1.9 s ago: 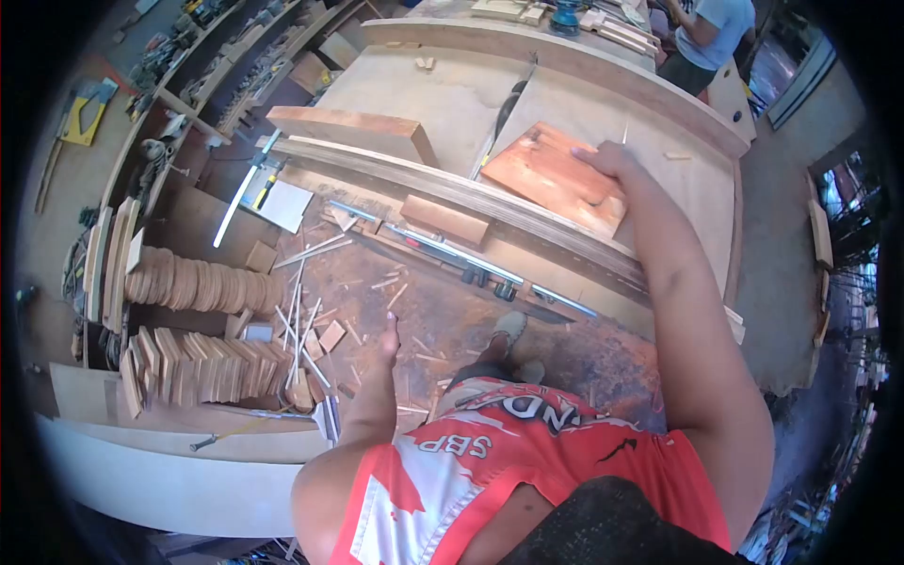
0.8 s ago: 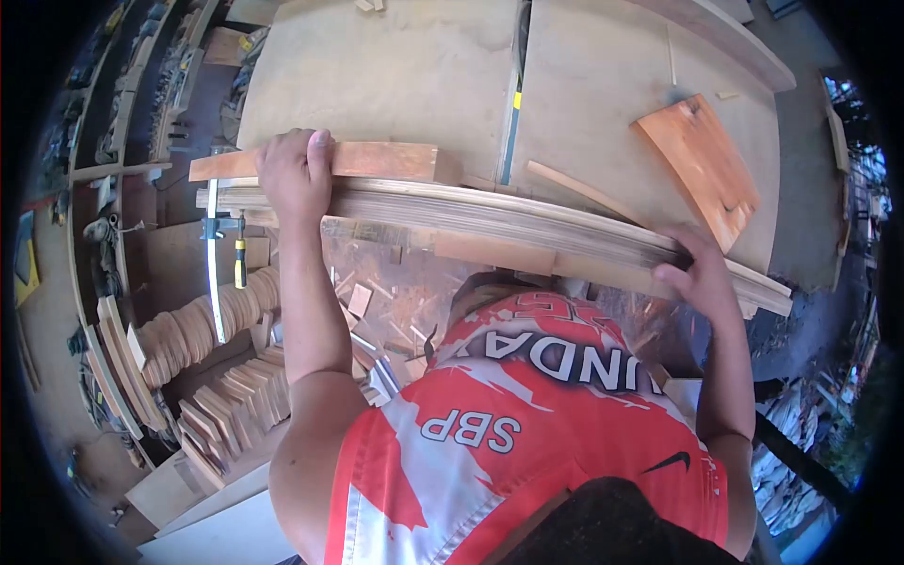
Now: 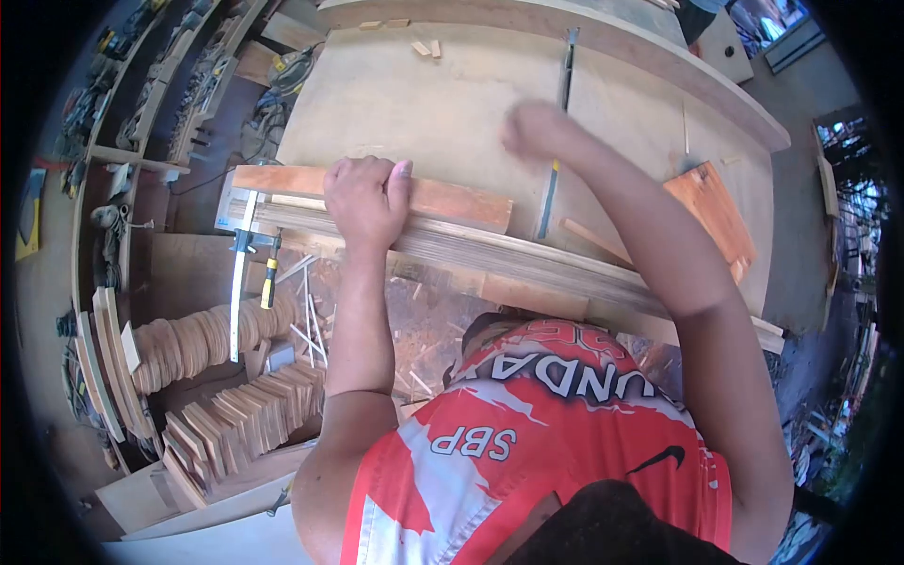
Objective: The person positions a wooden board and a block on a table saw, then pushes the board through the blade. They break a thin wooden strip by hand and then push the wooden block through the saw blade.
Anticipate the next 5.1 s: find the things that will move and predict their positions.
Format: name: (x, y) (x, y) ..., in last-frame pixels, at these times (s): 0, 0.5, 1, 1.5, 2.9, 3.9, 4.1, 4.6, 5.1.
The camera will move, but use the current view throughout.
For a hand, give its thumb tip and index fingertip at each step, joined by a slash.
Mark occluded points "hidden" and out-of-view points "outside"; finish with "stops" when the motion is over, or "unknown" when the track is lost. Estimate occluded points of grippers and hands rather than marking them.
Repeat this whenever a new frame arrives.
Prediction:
orange-brown wooden board: (713, 215) (713, 215) (713, 215) (713, 215) (713, 215) (713, 215) (713, 215) (695, 228) (691, 232)
thin wooden strip: (597, 243) (606, 245) (609, 247) (612, 248) (540, 254) (537, 256) (558, 261) stops
left hand: (409, 163)/(395, 176) (404, 162)/(395, 175) (395, 161)/(401, 174) (398, 163)/(401, 173) (394, 162)/(399, 175) (397, 162)/(403, 172) (399, 162)/(402, 172) (620, 280)/(612, 273) (373, 168)/(374, 156)
right hand: (510, 139)/(522, 137) (630, 257)/(630, 242) (558, 241)/(555, 233) (688, 292)/(686, 280) (570, 250)/(576, 246) (566, 247)/(563, 243) (587, 226)/(583, 221) (712, 213)/(724, 190) (714, 221)/(722, 192)

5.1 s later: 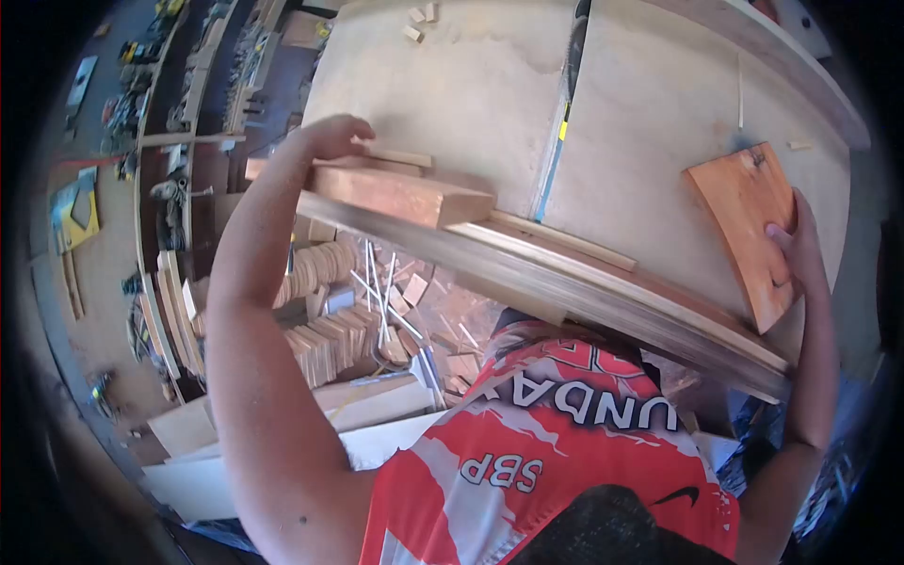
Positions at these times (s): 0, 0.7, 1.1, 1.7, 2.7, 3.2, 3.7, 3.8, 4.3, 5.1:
orange-brown wooden board: (746, 229) (739, 230) (751, 212) (751, 212) (751, 212) (741, 223) (695, 215) (686, 215) (657, 215) (671, 191)
thin wooden strip: (562, 239) (562, 239) (562, 239) (580, 238) (530, 235) (522, 223) (547, 240) (547, 240) (547, 240) hidden
thin wooden strip: (384, 154) (469, 127) (672, 244) (688, 287) (672, 285) (686, 288) (686, 288) (686, 288) (686, 288) hidden
left hand: (364, 148)/(369, 133) (432, 127)/(437, 112) (617, 234)/(637, 204) (603, 243)/(589, 236) (642, 268)/(652, 243) (646, 291)/(652, 249) (572, 268)/(569, 239) (573, 264)/(566, 240) (574, 264)/(565, 250) (567, 311)/(556, 302)
right hand: (772, 223)/(788, 185) (738, 187)/(751, 150) (716, 274)/(709, 250) (728, 308)/(718, 295) (688, 282)/(691, 281) (772, 213)/(785, 194) (728, 186)/(742, 162) (717, 183)/(731, 157) (683, 170)/(696, 138) (670, 177)/(693, 136)

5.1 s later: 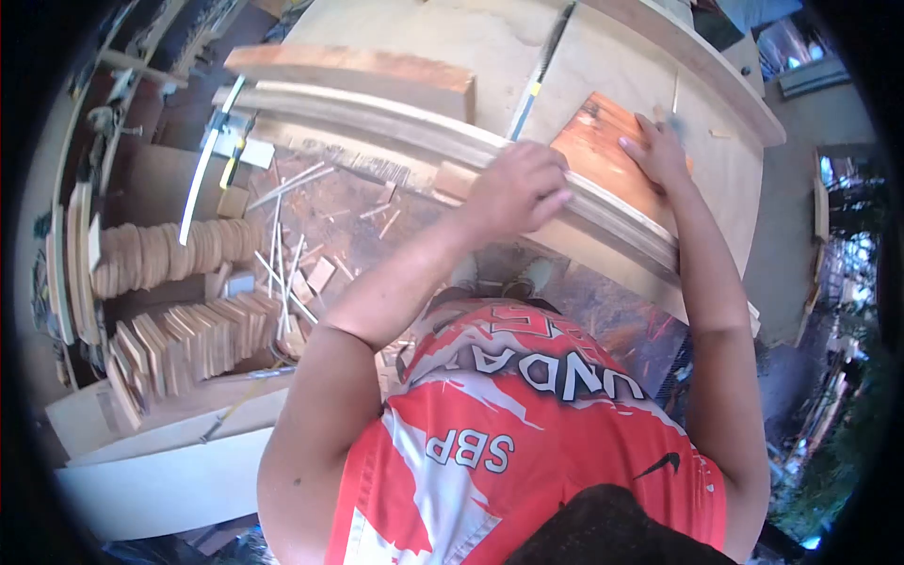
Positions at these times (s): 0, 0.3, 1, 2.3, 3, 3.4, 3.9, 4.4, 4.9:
orange-brown wooden board: (616, 155) (625, 144) (622, 152) (617, 154) (621, 157) (620, 155) (619, 154) (615, 143) (617, 125)
plywood crosscut sled with stop block: (530, 106) (530, 106) (530, 106) (530, 106) (530, 106) (530, 106) (588, 104) (567, 94) (563, 87)
left hand: (564, 200)/(553, 192) (457, 236)/(457, 237) (428, 151)/(436, 148) (455, 207)/(448, 203) (426, 152)/(434, 150) (510, 247)/(507, 246) (649, 201)/(638, 205) (646, 200)/(632, 205) (650, 194)/(638, 190)
right hand: (622, 137)/(641, 113) (625, 135)/(647, 114) (625, 153)/(650, 121) (625, 161)/(651, 124) (624, 158)/(651, 127) (626, 158)/(651, 125) (622, 156)/(648, 124) (621, 153)/(650, 120) (630, 138)/(652, 112)

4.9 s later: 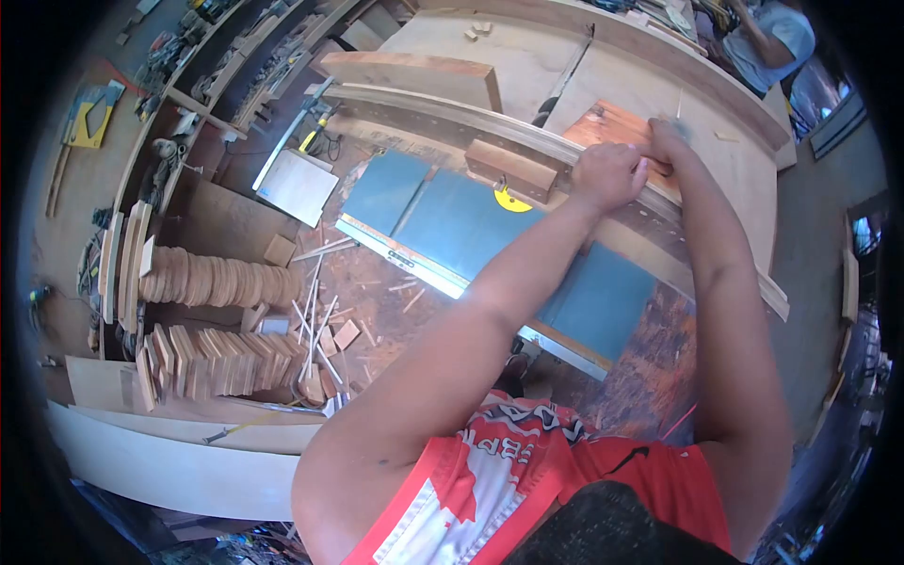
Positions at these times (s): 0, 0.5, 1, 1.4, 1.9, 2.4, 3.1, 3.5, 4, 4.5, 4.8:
orange-brown wooden board: (621, 138) (625, 129) (627, 151) (624, 149) (632, 154) (702, 165) (708, 160) stops
plywood crosscut sled with stop block: (565, 106) (559, 109) (551, 107) (718, 50) stops
thin wooden strip: hidden hidden hidden hidden hidden (559, 130) (571, 176) (615, 116) (664, 87) (686, 67) (683, 58)
thin wooden strip: hidden hidden hidden hidden hidden (653, 220) (638, 211) (712, 182) (775, 164) (797, 157) (801, 150)
left hand: (645, 159)/(635, 161) (649, 175)/(634, 160) (613, 243)/(605, 235) (443, 205)/(449, 201) (338, 182)/(345, 183) (401, 61)/(405, 61) (594, 167)/(591, 169) (656, 127)/(663, 118) (716, 111)/(728, 97) (745, 102)/(750, 87) (745, 96)/(748, 79)
right hand: (635, 146)/(651, 121) (650, 139)/(650, 114) (638, 155)/(648, 124) (638, 152)/(648, 122) (634, 118)/(654, 119) (713, 144)/(725, 148) (656, 195)/(658, 201) (720, 175)/(712, 156) (774, 159)/(775, 129) (799, 153)/(802, 124) (800, 143)/(805, 116)

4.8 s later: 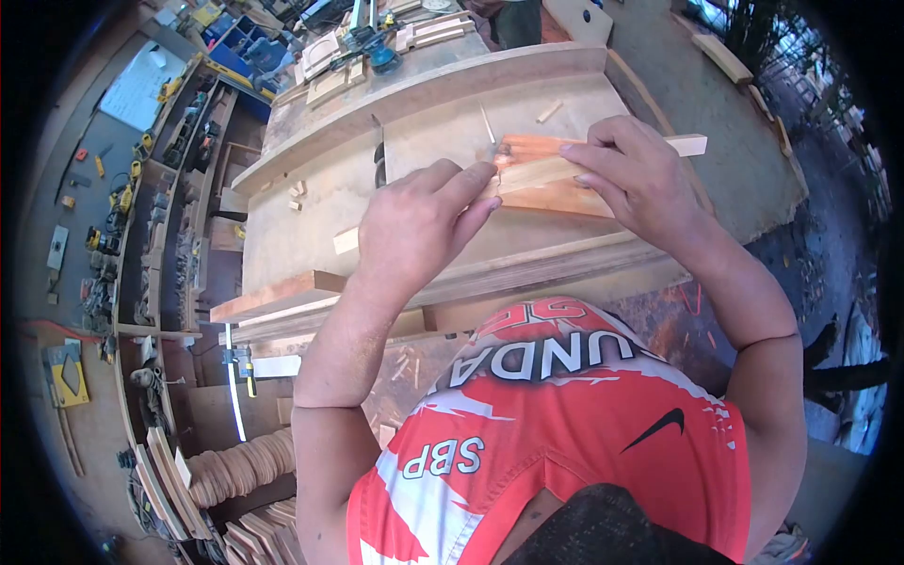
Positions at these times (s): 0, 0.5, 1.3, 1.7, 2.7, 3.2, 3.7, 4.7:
thin wooden strip: (417, 212) (410, 201) (410, 199) (408, 202) (420, 196) (433, 182) (447, 181) (429, 196)
thin wooden strip: (600, 160) (598, 149) (598, 147) (597, 146) (605, 147) (603, 134) (567, 119) (571, 129)
left hand: (491, 197)/(487, 169) (490, 186)/(486, 156) (489, 184)/(483, 145) (487, 187)/(481, 144) (492, 186)/(496, 149) (490, 174)/(477, 149) (476, 163)/(470, 152) (473, 166)/(471, 157)

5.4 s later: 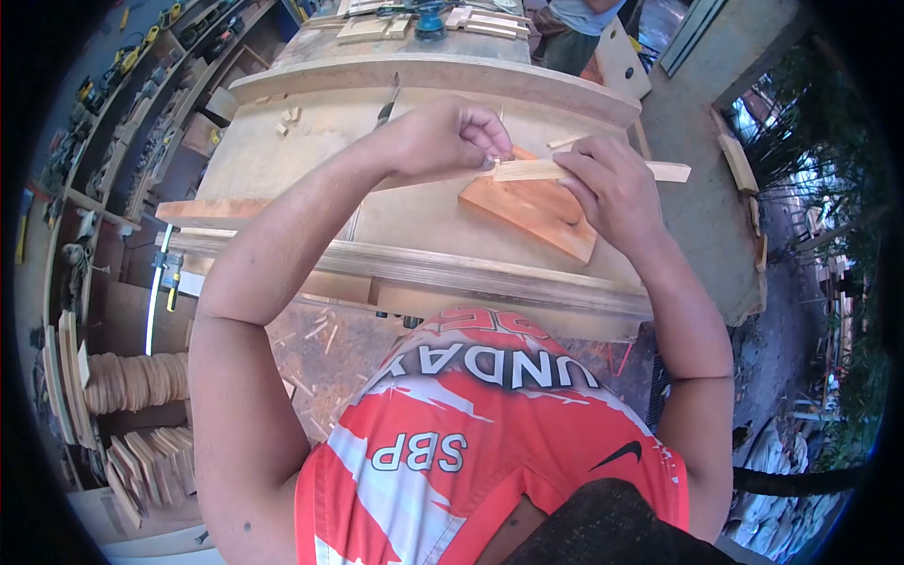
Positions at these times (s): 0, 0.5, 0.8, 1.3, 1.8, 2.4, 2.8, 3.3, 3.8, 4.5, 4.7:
thin wooden strip: (435, 177) (427, 186) (423, 184) (448, 178) (472, 169) (457, 207) (468, 211) (479, 228) (456, 223) hidden hidden
thin wooden strip: (593, 169) (592, 170) (589, 169) (604, 169) (639, 162) (606, 149) (603, 178) (599, 184) (567, 182) hidden hidden
left hand: (484, 161)/(499, 150) (485, 168)/(498, 148) (487, 167)/(494, 149) (495, 174)/(484, 161) (508, 164)/(485, 153) (508, 170)/(483, 154) (519, 183)/(499, 166) (523, 200)/(504, 181) (478, 217)/(479, 210) (293, 262)/(291, 258) (255, 236)/(255, 232)
right hand: (568, 177)/(566, 156) (568, 182)/(563, 159) (563, 182)/(555, 155) (573, 182)/(570, 159) (609, 185)/(604, 157) (595, 184)/(599, 143) (586, 198)/(577, 164) (587, 201)/(579, 186) (571, 186)/(566, 172) (341, 236)/(344, 237) (333, 235)/(342, 235)

